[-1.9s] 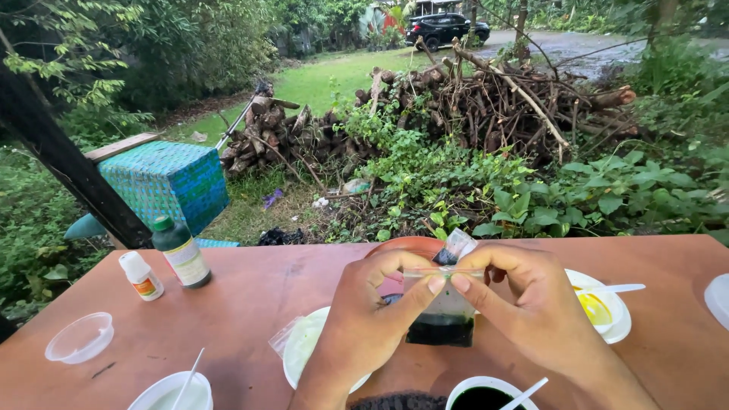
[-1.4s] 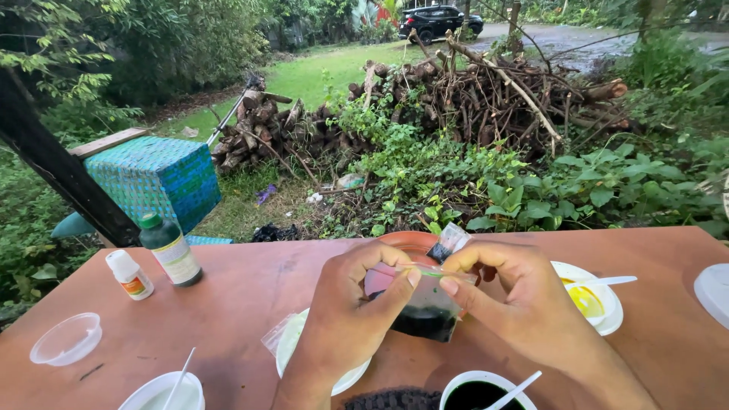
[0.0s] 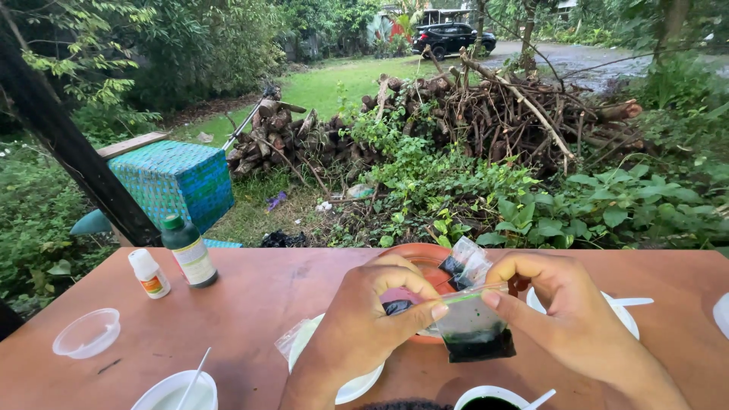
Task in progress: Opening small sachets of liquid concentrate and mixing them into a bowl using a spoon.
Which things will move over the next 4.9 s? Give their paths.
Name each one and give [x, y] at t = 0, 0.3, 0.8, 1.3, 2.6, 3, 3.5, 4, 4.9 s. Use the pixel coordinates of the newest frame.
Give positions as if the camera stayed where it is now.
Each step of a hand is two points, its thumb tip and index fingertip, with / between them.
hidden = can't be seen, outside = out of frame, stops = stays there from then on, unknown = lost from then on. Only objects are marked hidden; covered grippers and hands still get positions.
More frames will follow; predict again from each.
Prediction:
small zip bag of dark green liquid: [474, 325] [459, 324] [499, 297] [462, 268] [475, 280] stops
small clear zip bag: hidden hidden hidden hidden hidden [352, 332] [464, 372] [483, 364] outside
left hand: [445, 309]/[436, 312] [430, 302]/[428, 311] [360, 283]/[354, 289] [315, 297]/[304, 302] [309, 295]/[301, 300] [327, 294]/[314, 292] [439, 349]/[413, 357] [462, 355]/[453, 374] outside
right hand: [484, 293]/[492, 309] [478, 299]/[485, 316] [507, 277]/[510, 286] [456, 246]/[457, 252] [298, 314]/[304, 310] [349, 311]/[352, 316] [475, 355]/[478, 364] [498, 343]/[500, 315] outside

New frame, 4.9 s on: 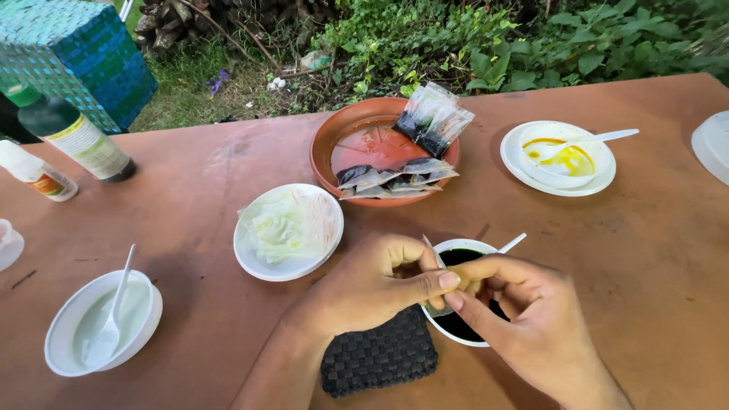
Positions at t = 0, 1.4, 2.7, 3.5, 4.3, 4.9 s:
small clear zip bag: [436, 279] [404, 261] [400, 255] [424, 278] [447, 293] [429, 284]
left hand: [460, 279]/[439, 298] [414, 263]/[389, 292] [396, 276]/[371, 293] [450, 307]/[417, 254] [461, 309]/[437, 267] [457, 309]/[423, 264]
right hand: [447, 296]/[444, 283] [408, 269]/[412, 285] [415, 263]/[422, 267] [419, 280]/[436, 272] [446, 305]/[445, 269] [455, 276]/[460, 229]

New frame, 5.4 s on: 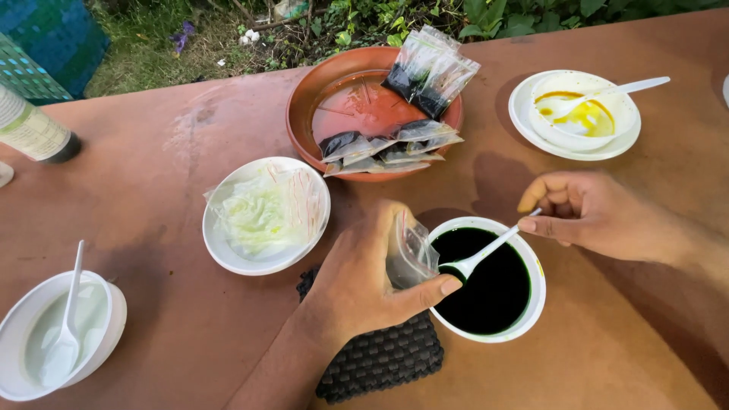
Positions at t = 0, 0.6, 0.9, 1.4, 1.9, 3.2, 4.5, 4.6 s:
small clear zip bag: [411, 255] [415, 259] [417, 261] [417, 265] [425, 270] [427, 270] [423, 272] [428, 276]
white plastic spoon with green stain: [487, 249] [490, 235] [488, 244] [494, 240] [509, 235] [517, 268] [503, 235] [513, 233]
left hand: [450, 284]/[407, 231] [454, 292]/[411, 239] [454, 291]/[413, 239] [453, 296]/[416, 245] [460, 298]/[424, 253] [465, 298]/[426, 244] [452, 298]/[419, 256] [458, 304]/[424, 253]
right hand: [522, 224]/[523, 221] [531, 197]/[511, 208] [530, 201]/[512, 218] [542, 191]/[523, 211] [575, 178]/[557, 199] [618, 259]/[586, 242] [570, 179]/[548, 199] [590, 176]/[570, 193]

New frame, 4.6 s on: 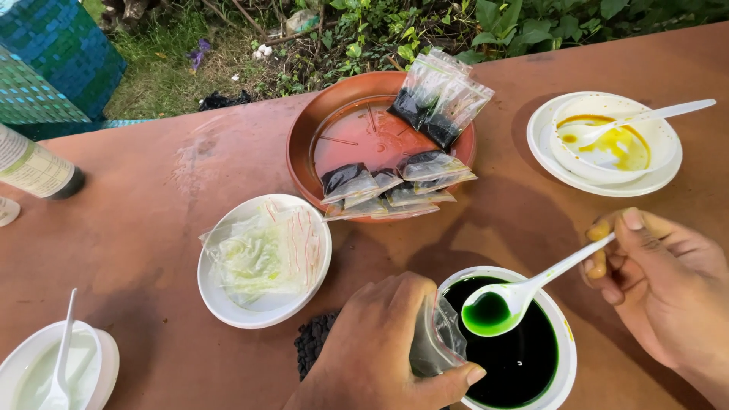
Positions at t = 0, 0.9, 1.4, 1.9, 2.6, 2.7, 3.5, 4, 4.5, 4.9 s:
small clear zip bag: [437, 338] [457, 348] [430, 327] [430, 328] [429, 331] [428, 330] [463, 347] [432, 323] [422, 318] [424, 321]
white plastic spoon with green stain: [535, 282] [503, 365] [532, 275] [512, 284] [520, 276] [521, 277] [502, 360] [569, 265] [507, 276] [511, 279]
left hand: [473, 375]/[432, 310] [487, 380]/[442, 311] [464, 357]/[424, 309] [464, 357]/[425, 307] [466, 361]/[424, 306] [466, 361]/[424, 306] [505, 383]/[445, 320] [474, 352]/[420, 298] [464, 342]/[413, 289] [466, 347]/[418, 296]
right hand: [625, 218]/[602, 235] [569, 395]/[556, 379] [621, 215]/[595, 238] [586, 223]/[557, 248] [602, 217]/[573, 239] [605, 216]/[576, 239] [573, 377]/[587, 371] [694, 213]/[642, 241] [579, 220]/[548, 243] [590, 216]/[558, 242]

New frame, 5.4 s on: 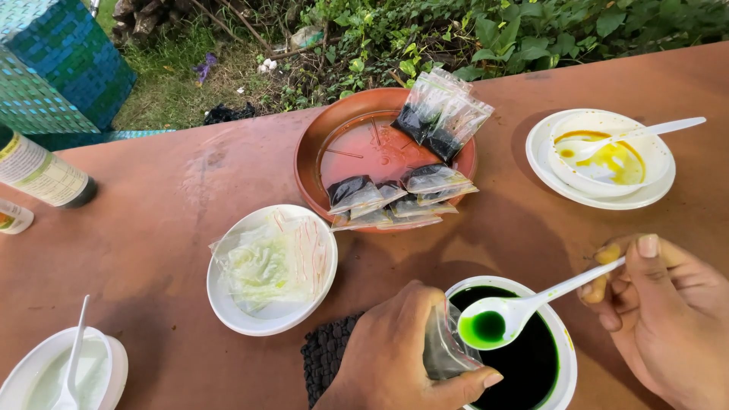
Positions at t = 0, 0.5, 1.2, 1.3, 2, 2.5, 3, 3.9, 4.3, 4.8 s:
small clear zip bag: [449, 345] [455, 350] [451, 344] [451, 344] [449, 344] [446, 343] [447, 339] [454, 344] [440, 333] [442, 339]
white plastic spoon with green stain: [540, 300] [521, 346] [524, 290] [523, 291] [517, 300] [529, 292] [553, 281] [531, 325] [530, 284] [516, 300]
left hand: [491, 377]/[443, 322] [497, 383]/[445, 323] [494, 373]/[445, 322] [494, 374]/[447, 322] [489, 374]/[443, 329] [489, 371]/[439, 330] [487, 372]/[442, 321] [496, 387]/[443, 318] [480, 363]/[429, 312] [483, 368]/[427, 285]
right hand: [641, 239]/[606, 261] [638, 352]/[585, 325] [602, 233]/[570, 256] [598, 234]/[568, 257] [587, 241]/[556, 266] [613, 231]/[578, 254] [665, 226]/[619, 249] [626, 330]/[610, 329] [624, 229]/[593, 253] [589, 243]/[556, 267]

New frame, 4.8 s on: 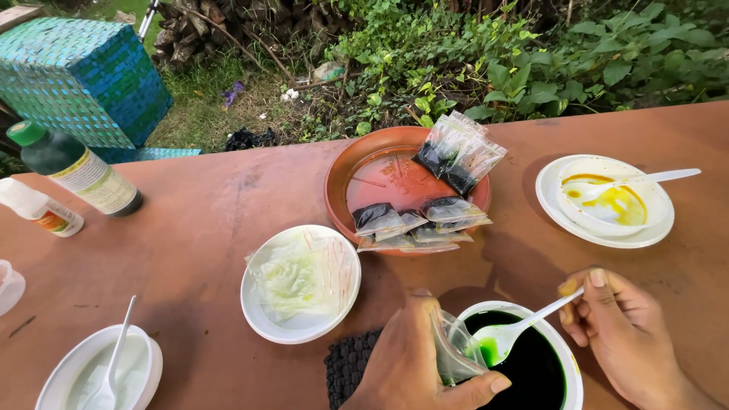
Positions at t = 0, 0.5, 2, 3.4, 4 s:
white plastic spoon with green stain: [525, 325] [528, 324] [560, 311] [528, 338] [538, 326]
left hand: [495, 377]/[444, 301] [481, 378]/[448, 329] [501, 392]/[461, 335] [493, 388]/[447, 332] [483, 388]/[451, 332]
right hand: [593, 273]/[563, 295] [602, 270]/[571, 293] outside/[708, 319] [582, 276]/[560, 306] [609, 265]/[580, 293]

